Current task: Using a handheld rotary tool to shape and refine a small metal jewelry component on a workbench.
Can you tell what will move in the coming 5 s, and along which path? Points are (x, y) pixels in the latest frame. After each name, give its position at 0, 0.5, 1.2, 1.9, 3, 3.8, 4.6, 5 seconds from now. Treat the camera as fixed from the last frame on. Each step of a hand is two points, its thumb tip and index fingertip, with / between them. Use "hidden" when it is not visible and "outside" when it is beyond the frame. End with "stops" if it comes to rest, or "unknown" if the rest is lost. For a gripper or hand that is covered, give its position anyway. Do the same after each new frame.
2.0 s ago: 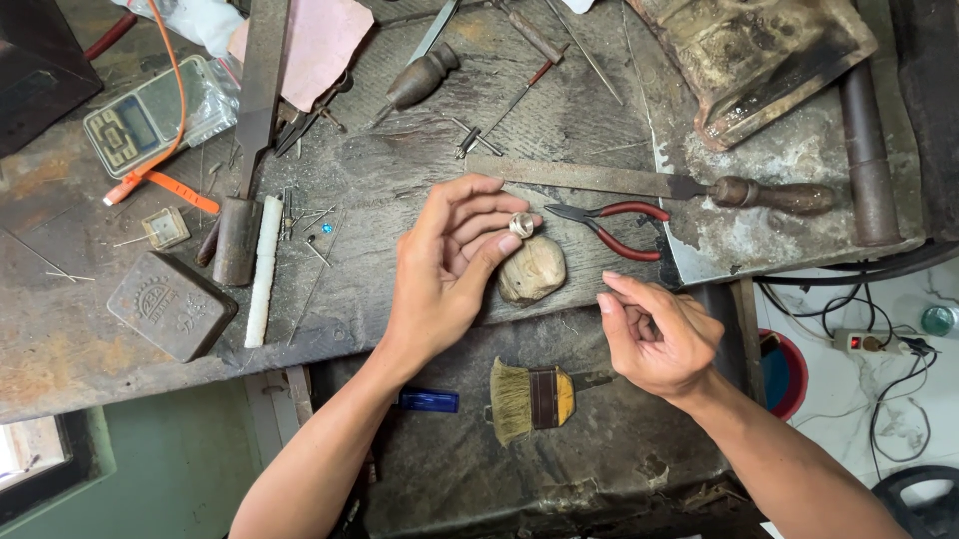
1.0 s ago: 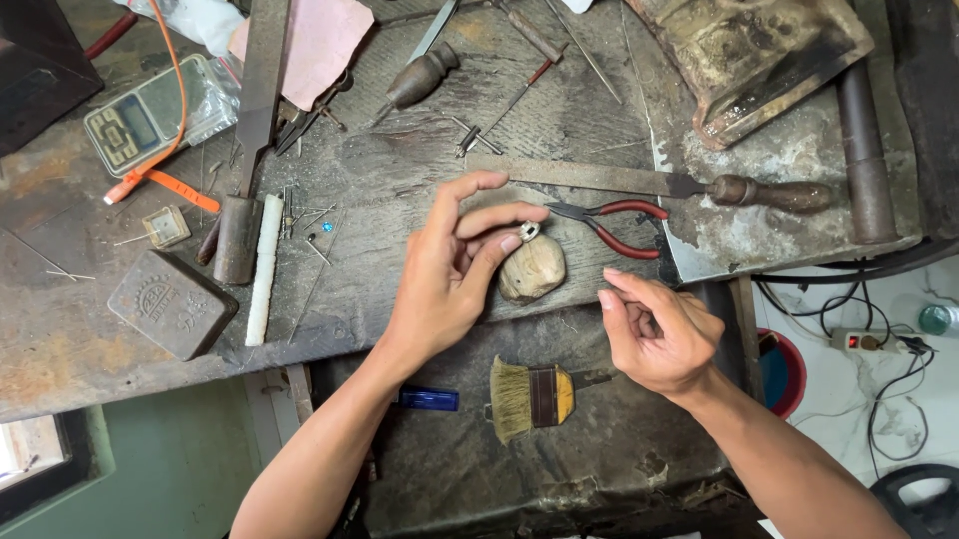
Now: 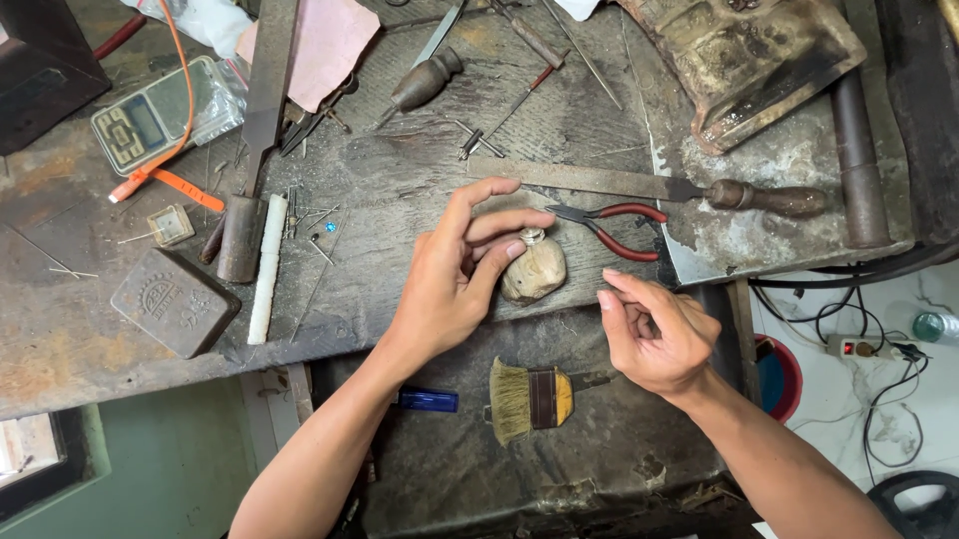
silver ring: (532, 235) (532, 236) (522, 232) (517, 218) (519, 239) stops
left hand: (514, 244)/(515, 186) (518, 243)/(512, 182) (518, 244)/(496, 177) (502, 226)/(502, 178) (524, 249)/(512, 193) (528, 249)/(515, 197) (520, 245)/(507, 190) (518, 247)/(507, 191)
right hand: (608, 288)/(613, 277) (610, 287)/(616, 276) (609, 285)/(614, 275) (610, 286)/(614, 273) (587, 300)/(599, 289) (584, 302)/(591, 298) (578, 306)/(585, 295) (577, 303)/(586, 290)

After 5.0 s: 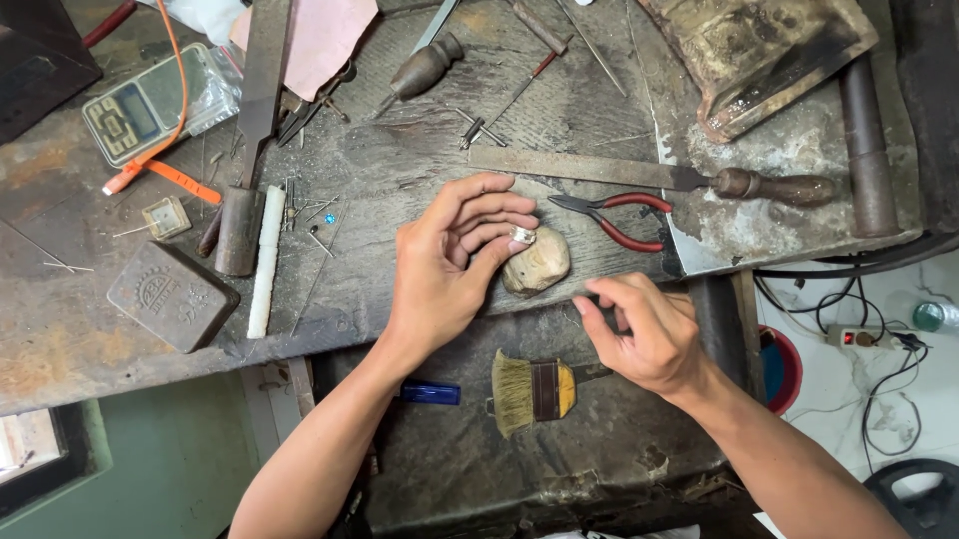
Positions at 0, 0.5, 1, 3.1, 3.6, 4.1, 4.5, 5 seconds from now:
silver ring: (523, 237) (522, 234) (522, 229) (450, 223) stops
silver rotary tool handpiece: hidden hidden hidden hidden (629, 222) (515, 217) (511, 204) (474, 212)
T-shaped chuck key: (474, 130) (474, 130) (474, 130) (474, 130) (474, 130) (474, 130) (466, 99) (479, 193)
thick gray rotary bit: hidden hidden hidden hidden (518, 240) (490, 231) (466, 222) (435, 212)
left hand: (521, 238)/(510, 180) (522, 237)/(512, 182) (519, 235)/(504, 177) (563, 399)/(569, 373) (520, 263)/(514, 234) (431, 213)/(424, 233) (425, 206)/(422, 217) (435, 221)/(441, 208)
right hand: (581, 295)/(591, 282) (583, 299)/(600, 301) (585, 295)/(598, 275) unknown

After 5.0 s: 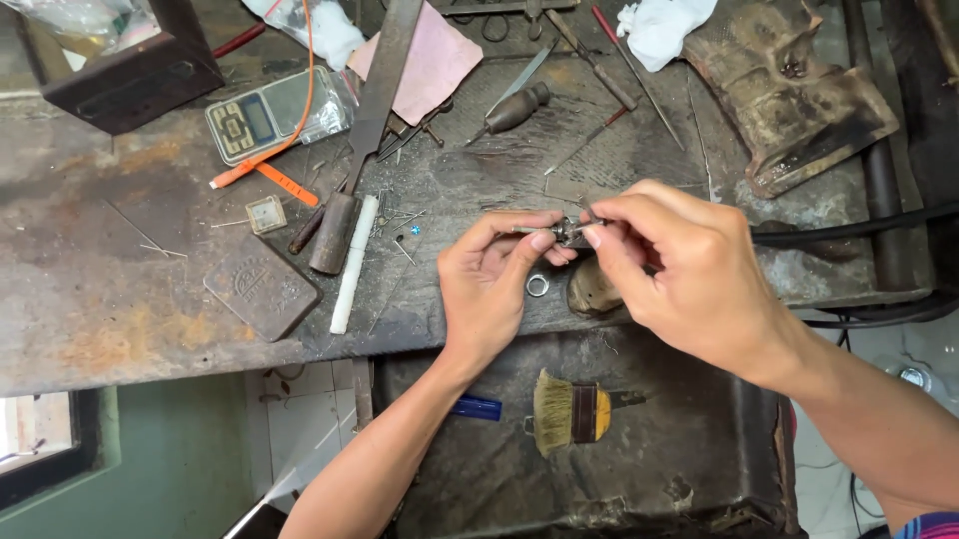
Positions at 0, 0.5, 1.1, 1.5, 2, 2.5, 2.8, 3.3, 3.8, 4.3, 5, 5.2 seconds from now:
silver rotary tool handpiece: (581, 232) (567, 234) (582, 220) (549, 215) (574, 223) (580, 214) (576, 214) (573, 214) (570, 214) (572, 215) (592, 213) (603, 210)
T-shaped chuck key: (590, 216) (576, 234) (559, 209) (578, 215) (599, 222) (618, 228) (618, 228) (617, 227) (614, 227) (617, 228) (635, 233) (642, 225)
thick gray rotary bit: (527, 231) (532, 232) (514, 225) (504, 221) (502, 231) (444, 177) (449, 168) stops
left hand: (546, 237)/(549, 226) (545, 238)/(550, 229) (531, 229)/(534, 221) (527, 220)/(522, 216) (527, 225)/(524, 228) (439, 201)/(415, 190) (359, 223)/(362, 208) (386, 230)/(371, 223) (398, 226)/(389, 202) (384, 216)/(372, 231) (473, 271)/(473, 233) (507, 237)/(518, 235)
right hand: (598, 226)/(595, 212) (576, 249)/(581, 239) (560, 256)/(543, 216) (594, 214)/(544, 220) (588, 237)/(583, 237) (589, 225)/(592, 223) (586, 227)/(592, 224) (586, 225)/(591, 226) (585, 224)/(591, 226) (584, 224)/(592, 226) (611, 223)/(612, 229) (630, 223)/(625, 225)

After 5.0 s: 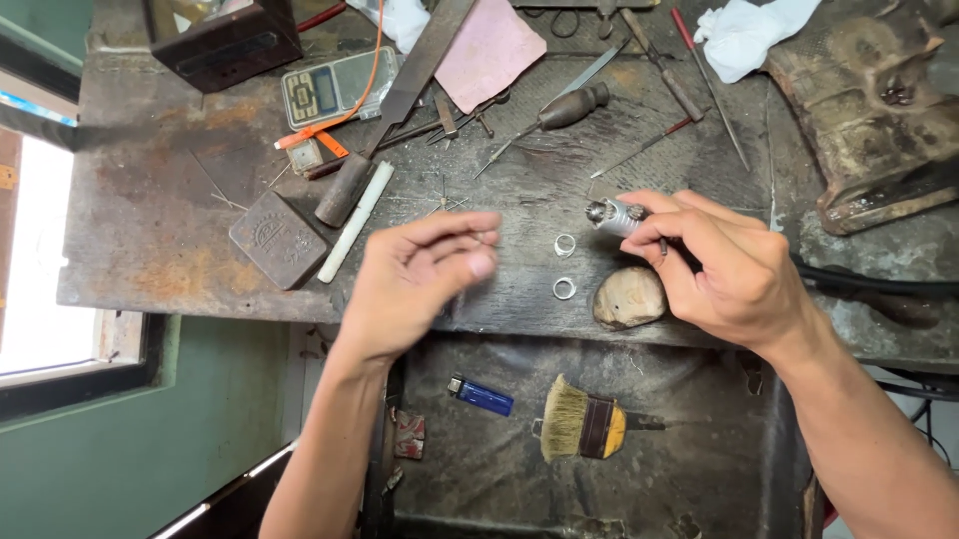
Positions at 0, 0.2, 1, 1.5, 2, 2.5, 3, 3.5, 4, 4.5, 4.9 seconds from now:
silver rotary tool handpiece: (620, 219) (633, 217) (652, 254) (637, 257) (631, 256) (623, 251) (626, 262) (617, 281) (615, 279) (614, 263) (611, 259)
T-shaped chuck key: (662, 246) (672, 238) (697, 276) (679, 279) (671, 277) (671, 275) (641, 258) (609, 271) (611, 288) (615, 259) (605, 225)
thin metal burr bit: hidden hidden (600, 233) (587, 236) (582, 233) (581, 241) (573, 247) (575, 251) stops
left hand: (490, 259)/(497, 223) (526, 230)/(540, 230) (580, 214)/(571, 204) (566, 216)/(555, 209) (559, 212)/(547, 208) (620, 277)/(604, 224) (603, 277)/(603, 249) (601, 284)/(618, 263) (600, 281)/(623, 258) (597, 274)/(596, 247) (594, 270)/(592, 254)
right hand: (640, 232)/(638, 238) (660, 234)/(653, 236) (672, 265)/(671, 269) (655, 270)/(654, 272) (651, 266)/(648, 271) (656, 265)/(644, 260) (671, 267)/(654, 259) (665, 273)/(646, 269) (678, 275)/(632, 267) (688, 272)/(632, 252) (682, 279)/(624, 253)

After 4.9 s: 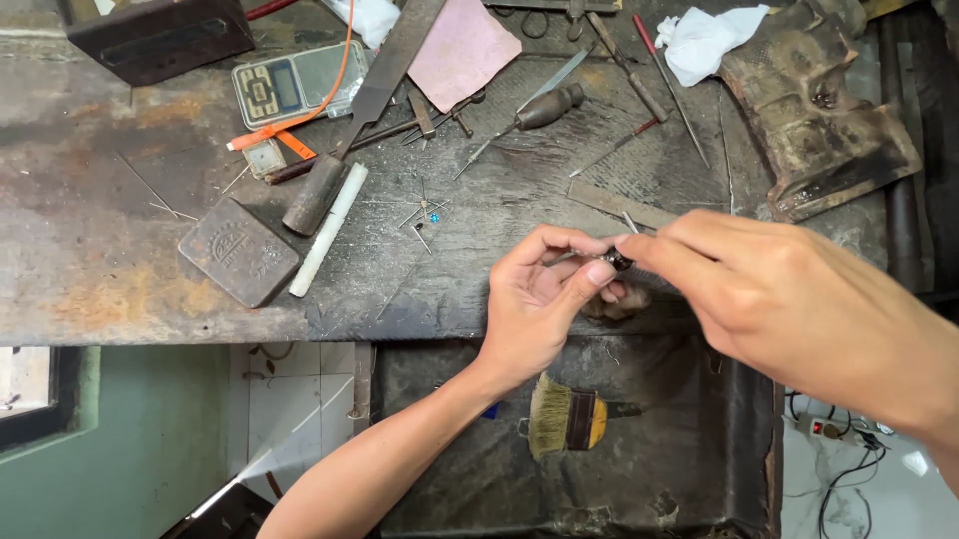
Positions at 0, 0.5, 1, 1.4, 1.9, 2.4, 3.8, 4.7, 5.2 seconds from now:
silver rotary tool handpiece: (619, 259) (621, 263) (631, 264) (623, 263) (638, 287) (643, 294) (677, 280) (823, 339) (825, 334)
T-shaped chuck key: (631, 228) (634, 258) (646, 249) (646, 234) (648, 287) (647, 296) (672, 188) stops
white wax stick: (328, 229) (328, 229) (328, 229) (328, 229) (328, 229) (328, 229) (328, 229) (344, 202) (336, 207)
thin metal burr bit: (588, 258) (587, 256) (586, 255) (588, 258) hidden hidden hidden (706, 310) (711, 303)
left hand: (604, 271)/(598, 255) (596, 264)/(602, 257) (607, 270)/(598, 256) (610, 277)/(591, 272) (627, 299)/(597, 304) (632, 301)/(599, 314) (613, 266)/(593, 284) (361, 220)/(364, 200) (356, 236)/(340, 218)
right hand: (691, 276)/(635, 253) (657, 277)/(621, 228) (741, 248)/(653, 236) (684, 266)/(671, 265) (661, 284)/(701, 315) (663, 301)/(694, 342) (702, 346)/(650, 371) (791, 334)/(844, 321) (792, 326)/(844, 312)

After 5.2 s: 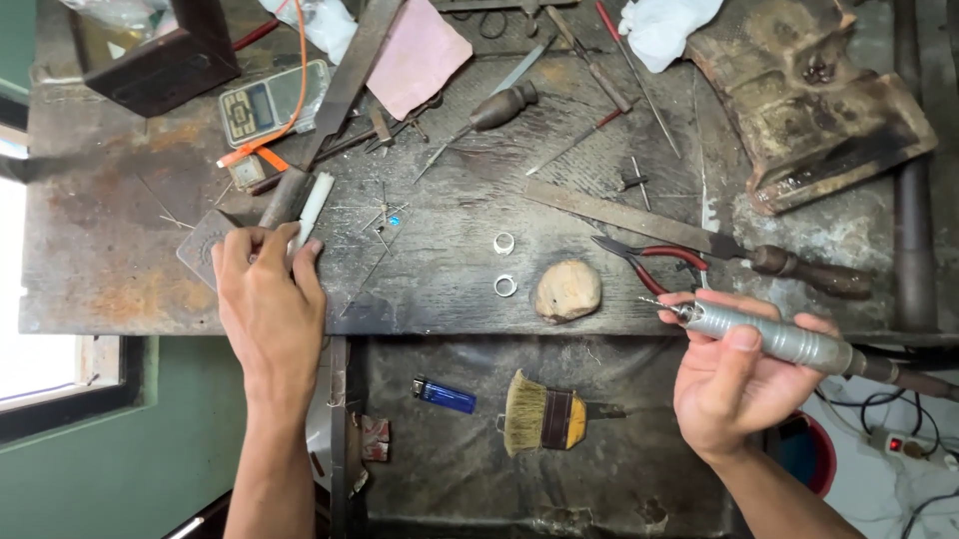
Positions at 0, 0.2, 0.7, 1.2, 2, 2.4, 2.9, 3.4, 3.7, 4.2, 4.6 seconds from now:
silver ring: (503, 243) (503, 243) (503, 243) (503, 243) (503, 243) (528, 265) (567, 252) (578, 265) stops
silver rotary tool handpiece: (772, 337) (771, 339) (734, 339) (667, 331) (722, 314) (726, 291) (717, 275) (711, 283) (699, 293) stops
white wax stick: (312, 214) (329, 212) (451, 302) (531, 327) (442, 236) (383, 223) stops
thin metal burr bit: (653, 302) (656, 304) (626, 309) (552, 317) (606, 293) (612, 270) (610, 260) (608, 253) (601, 262) stops
left hand: (306, 241)/(294, 225) (314, 248)/(315, 245) (444, 319)/(439, 274) (521, 334)/(531, 298) (444, 266)/(442, 232) (532, 264)/(535, 255) (572, 260)/(569, 247) (568, 259)/(582, 256) (571, 261)/(564, 268) (572, 258)/(551, 267) (573, 257)/(548, 265)
right hand: (739, 327)/(793, 313) (741, 331)/(795, 318) (708, 335)/(757, 318) (636, 332)/(682, 309) (690, 313)/(738, 290) (698, 289)/(744, 264) (687, 279)/(733, 253) (682, 286)/(719, 272) (668, 291)/(723, 279) stops

